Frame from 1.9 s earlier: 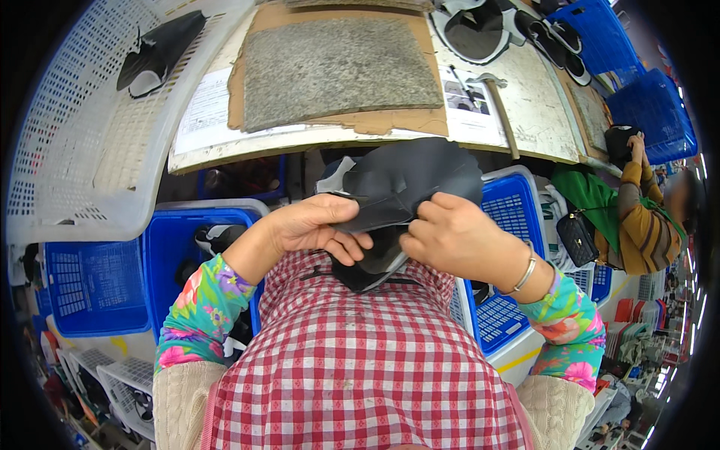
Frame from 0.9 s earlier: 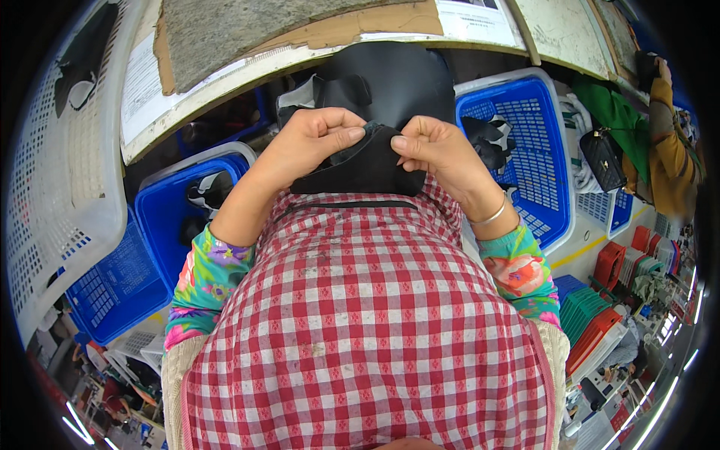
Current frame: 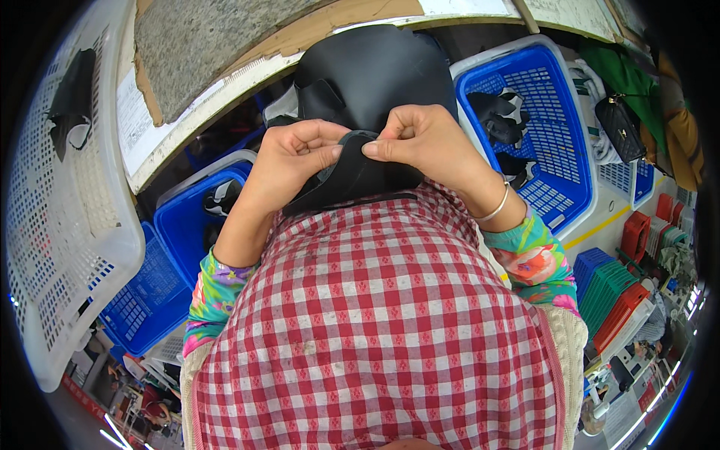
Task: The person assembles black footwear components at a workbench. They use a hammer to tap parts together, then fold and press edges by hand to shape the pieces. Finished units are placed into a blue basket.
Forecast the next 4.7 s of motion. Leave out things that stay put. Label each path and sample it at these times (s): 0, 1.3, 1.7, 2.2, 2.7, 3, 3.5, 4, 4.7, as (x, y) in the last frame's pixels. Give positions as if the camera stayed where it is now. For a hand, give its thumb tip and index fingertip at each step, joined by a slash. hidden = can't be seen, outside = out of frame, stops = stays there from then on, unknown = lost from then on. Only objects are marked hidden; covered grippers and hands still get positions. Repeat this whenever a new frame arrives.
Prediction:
black shoe upper with gray lining: (360, 118) (349, 120) (296, 162) (365, 205) (352, 182) (351, 175) (344, 168) (343, 174) (347, 166)
left hand: (341, 151)/(350, 136) (342, 194)/(320, 163) (243, 139)/(223, 108) (331, 201)/(300, 169) (317, 175)/(291, 145) (319, 171)/(295, 138) (323, 158)/(305, 132) (318, 150)/(296, 131) (320, 143)/(309, 123)
right hand: (367, 149)/(387, 150) (366, 151)/(377, 133) (339, 129)/(356, 127) (398, 178)/(373, 164) (358, 154)/(349, 152) (356, 140)/(361, 148) (359, 149)/(361, 141) (342, 166)/(345, 136) (335, 162)/(356, 136)

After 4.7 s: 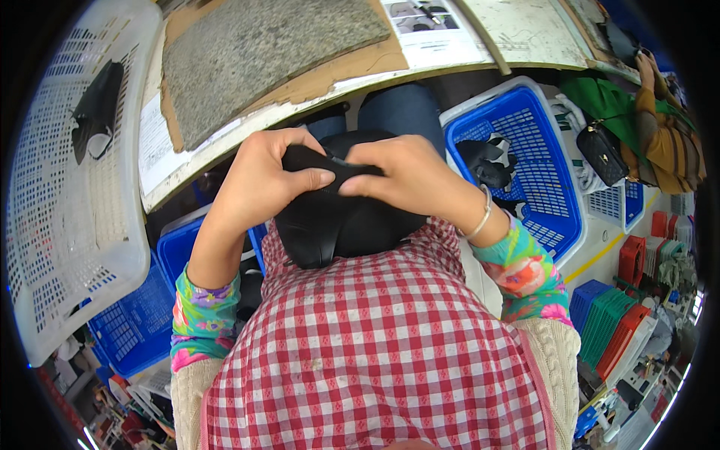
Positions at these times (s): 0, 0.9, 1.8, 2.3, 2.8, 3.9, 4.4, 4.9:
black shoe upper with gray lining: (347, 200) (298, 108) (315, 75) (330, 67) (338, 98) (304, 170) (322, 166) (347, 139)
left hand: (324, 179)/(316, 162) (286, 179)/(253, 179) (139, 82)/(175, 54) (280, 65)/(285, 46) (306, 77)/(303, 26) (280, 218)/(285, 198) (301, 226)/(313, 206) (348, 193)/(353, 177)
right hand: (336, 196)/(354, 175) (314, 165)/(344, 129) (432, 48)/(429, 22) (408, 81)/(400, 60) (385, 69)/(376, 48) (396, 227)/(375, 199) (398, 209)/(395, 190) (398, 189)/(387, 180)

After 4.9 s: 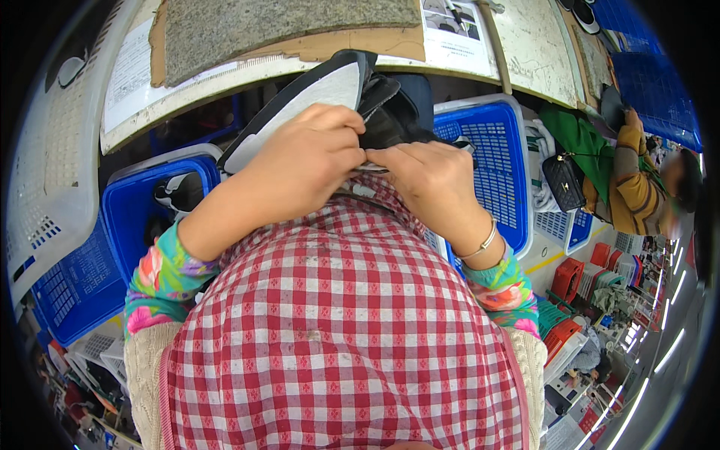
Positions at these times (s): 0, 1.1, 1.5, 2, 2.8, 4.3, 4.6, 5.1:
black shoe upper with gray lining: (360, 112) (352, 125) (355, 117) (323, 134) (330, 135) (330, 141) (331, 143) (337, 133)
left hand: (348, 168)/(359, 152) (326, 176)/(328, 161) (344, 126)/(342, 109) (297, 144)/(306, 118) (312, 122)/(321, 113) (320, 128)/(328, 118) (327, 134)/(332, 126) (322, 151)/(329, 137)
right hand: (395, 174)/(387, 163) (436, 86)/(426, 102) (354, 152)/(360, 141) (347, 136)/(345, 120) (352, 142)/(356, 125) (348, 132)/(360, 116) (348, 130)/(356, 112) (364, 138)/(374, 107)

